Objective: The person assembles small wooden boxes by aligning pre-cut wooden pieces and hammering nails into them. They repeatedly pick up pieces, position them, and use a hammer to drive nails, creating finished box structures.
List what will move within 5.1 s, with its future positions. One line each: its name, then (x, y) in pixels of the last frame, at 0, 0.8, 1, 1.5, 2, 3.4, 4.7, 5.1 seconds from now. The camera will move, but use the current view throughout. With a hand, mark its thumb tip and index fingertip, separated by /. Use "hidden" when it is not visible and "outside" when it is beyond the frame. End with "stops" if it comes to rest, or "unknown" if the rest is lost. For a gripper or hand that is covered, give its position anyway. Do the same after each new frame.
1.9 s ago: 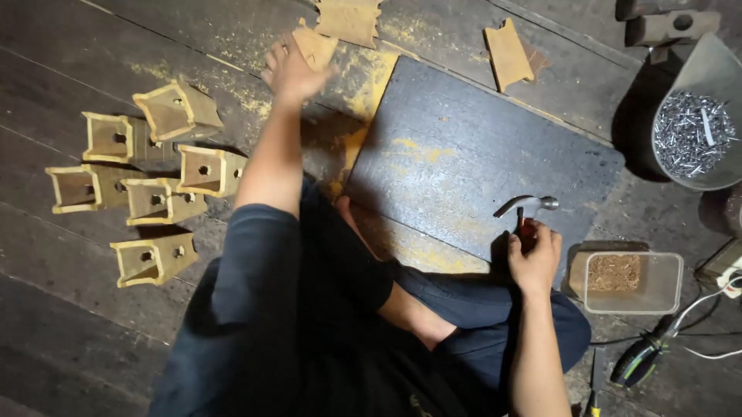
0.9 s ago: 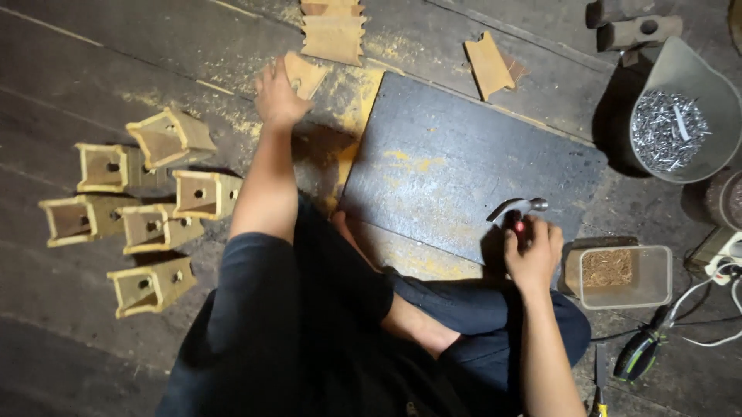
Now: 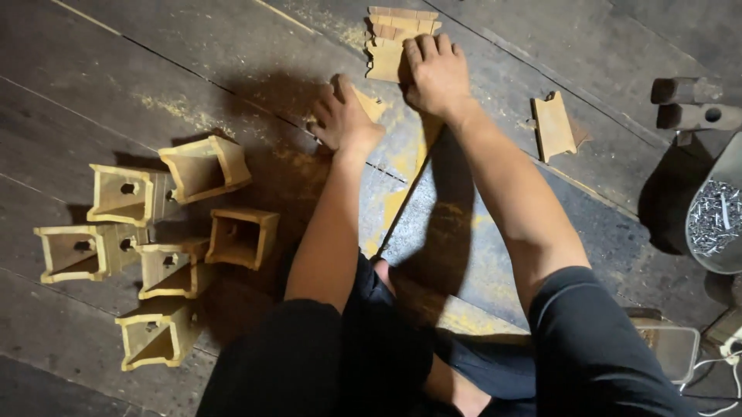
wooden panel with keyhole cutout: (364, 108) (351, 121) (351, 121) (361, 111) (394, 108) (689, 368) (534, 161) (690, 380)
wooden panel with keyhole cutout: hidden hidden hidden hidden hidden (623, 319) (502, 150) (612, 315)
wooden panel with keyhole cutout: hidden hidden hidden hidden (391, 147) (391, 147) (480, 149) (572, 287)
plain notched wooden panel: (387, 60) (442, 102) (444, 106) (505, 181) (539, 207) (564, 229) stops
plain notched wooden panel: hidden (454, 104) (454, 109) (509, 189) (541, 214) (578, 287) (538, 272) (537, 274)
left hand: (381, 128)/(339, 75) (455, 114)/(449, 71) (455, 123)/(453, 76) (377, 140)/(333, 88) (406, 135)/(387, 92) (634, 338)/(650, 285) (505, 181)/(496, 112) (611, 328)/(626, 277)
right hand: (405, 90)/(408, 37) (447, 135)/(445, 94) (444, 142)/(451, 99) (509, 211)/(529, 175) (542, 238)/(562, 201) (571, 306)/(597, 296) (541, 295)/(560, 278) (540, 296)/(560, 277)

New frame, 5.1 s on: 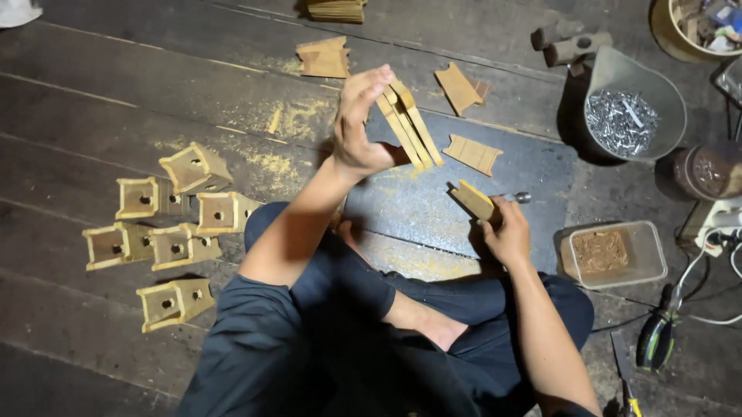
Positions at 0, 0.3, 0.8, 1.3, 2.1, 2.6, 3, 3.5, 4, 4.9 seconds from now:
wooden panel with keyhole cutout: (417, 123) (394, 132) (391, 140) (402, 136) (473, 159) (423, 148) (405, 149) (413, 154) (432, 169) (443, 196)
wooden panel with keyhole cutout: (407, 129) (383, 137) (378, 145) (392, 141) (474, 110) (424, 112) (404, 129) (409, 133) (401, 154) (401, 154)
wooden panel with keyhole cutout: (395, 131) (374, 137) (374, 144) (386, 140) (287, 132) stops
plain notched wooden panel: (473, 200) (471, 200) (464, 204) (446, 196) hidden hidden (466, 201) (466, 208) (445, 222) (445, 224)
left hand: (429, 150)/(378, 85) (369, 132)/(352, 100) (405, 164)/(352, 107) (410, 190)/(381, 117) (347, 108)/(322, 93) (419, 143)/(415, 124) (399, 149)/(393, 138) (409, 181)/(392, 143) (429, 195)/(423, 160) (437, 218)/(434, 184)
right hand: (484, 220)/(492, 197) (482, 219)/(489, 200) (465, 227)/(488, 192) (403, 207)/(417, 154) (486, 186)/(468, 165) (439, 193)/(448, 172) (477, 223)/(482, 192) (475, 226)/(477, 207) (472, 231)/(460, 220) (456, 227)/(457, 221)

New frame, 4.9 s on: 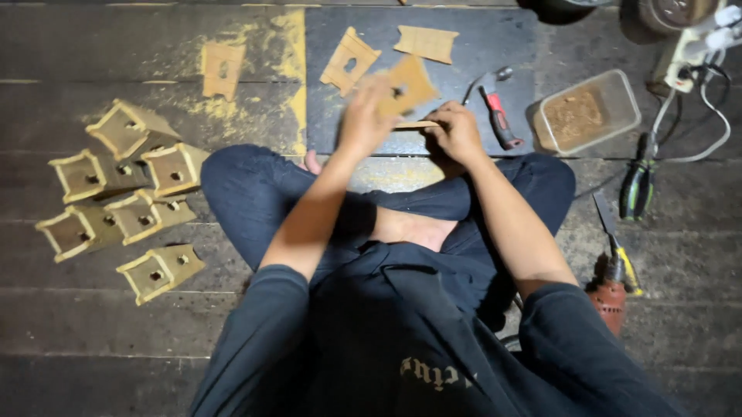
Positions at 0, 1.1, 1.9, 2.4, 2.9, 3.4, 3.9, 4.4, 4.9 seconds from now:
wooden panel with keyhole cutout: (402, 88) (417, 94) stops
plain notched wooden panel: (414, 125) (417, 119) (416, 113) (425, 113) (431, 113) (435, 112) (433, 113) hidden hidden
left hand: (402, 115)/(390, 77) (396, 116)/(388, 109) (393, 114)/(387, 116) (417, 118)/(421, 96) (422, 110)/(415, 116) stops
right hand: (426, 125)/(425, 118) (440, 116)/(442, 111) (446, 109)/(443, 104) (450, 111)/(445, 111) (450, 110)/(451, 113) (590, 81)/(590, 77) (566, 115)/(572, 113) (589, 92)/(590, 93) (459, 89)/(458, 92)

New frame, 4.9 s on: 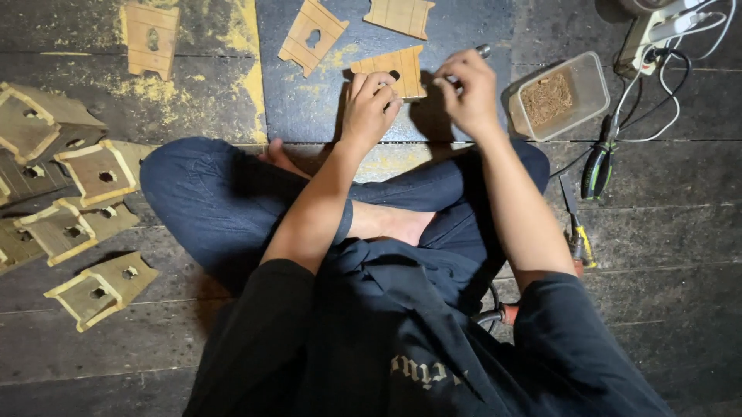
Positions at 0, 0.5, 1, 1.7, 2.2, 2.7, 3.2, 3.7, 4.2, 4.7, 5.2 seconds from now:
claw hammer with red and black handle: (473, 60) (473, 60) (473, 60) (473, 60) (473, 60) (473, 60) (473, 60) (473, 60) (465, 82) (476, 82) (447, 98)
left hand: (399, 99)/(391, 103) (400, 101)/(391, 102) (400, 102)/(390, 102) (399, 101)/(390, 102) (402, 102)/(391, 103) (400, 100)/(390, 102) (398, 99)/(390, 100) (399, 99)/(387, 103) (399, 99)/(391, 101) (397, 100)/(387, 101) (382, 101)/(382, 103)
right hand: (438, 76)/(437, 79) (425, 89)/(421, 91) (420, 91)/(417, 91) (420, 91)/(410, 92) (427, 101)/(428, 78) (427, 97)/(422, 92) (431, 97)/(423, 91) (424, 98)/(425, 98) (470, 110)/(474, 80) (469, 97)/(482, 72) (449, 114)/(444, 123)

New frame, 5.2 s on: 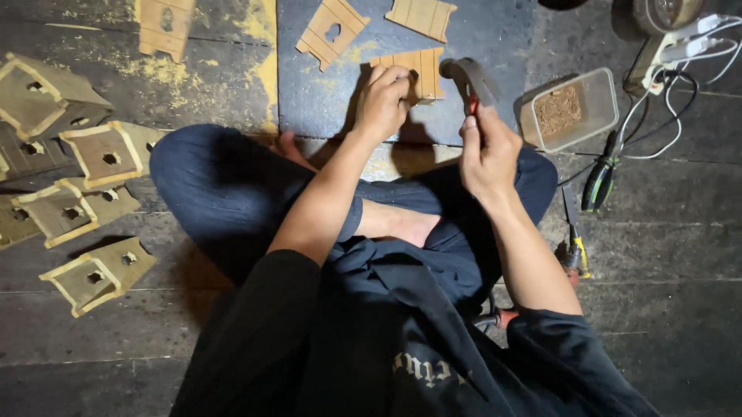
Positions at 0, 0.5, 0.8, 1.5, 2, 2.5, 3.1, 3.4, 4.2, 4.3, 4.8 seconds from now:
claw hammer with red and black handle: (473, 102) (458, 108) (466, 106) (468, 102) (461, 107) (472, 106) (466, 106) (466, 102) (467, 122) (468, 121) (477, 122)
plain notched wooden panel: (425, 101) (423, 98) (424, 102) (422, 99) (424, 103) (425, 102) (423, 97) (427, 94) (413, 91) stops
left hand: (398, 99)/(399, 101) (409, 95)/(407, 99) (402, 98)/(405, 97) (398, 99)/(407, 94) (410, 100)/(406, 100) (415, 98)/(403, 101) (403, 100)/(405, 99) (409, 98)/(403, 102) (391, 87)/(379, 72) stops
right hand: (474, 118)/(467, 127) (459, 133)/(458, 115) (471, 132)/(471, 105) (473, 126)/(471, 142) (463, 130)/(457, 134) (472, 133)/(466, 143) (467, 123)/(461, 131) (467, 124)/(460, 122) (471, 137)/(476, 125) (488, 115)/(493, 114) (545, 107)/(549, 101)

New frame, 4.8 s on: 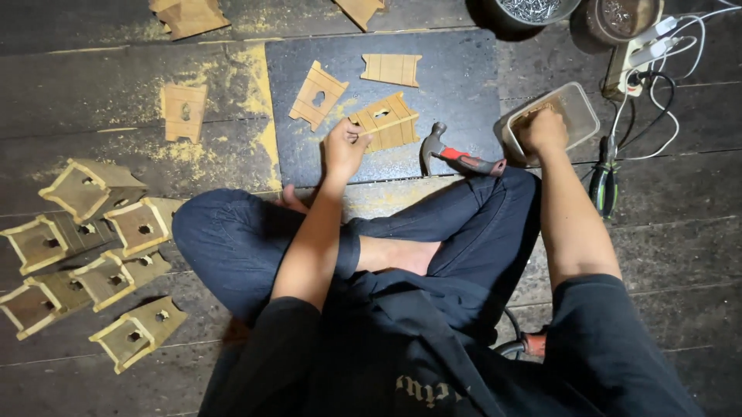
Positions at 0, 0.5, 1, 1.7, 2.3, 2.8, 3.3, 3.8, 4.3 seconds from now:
left hand: (372, 136)/(361, 130) (380, 142)/(368, 137) (380, 149)/(370, 142) stops
right hand: (525, 129)/(528, 124) (530, 118)/(534, 117) (526, 124)/(530, 119) (536, 122)/(541, 109) (539, 121)/(535, 118) (528, 115)/(526, 108) (431, 127)/(423, 116) (391, 143)/(385, 134) (392, 143)/(386, 136)

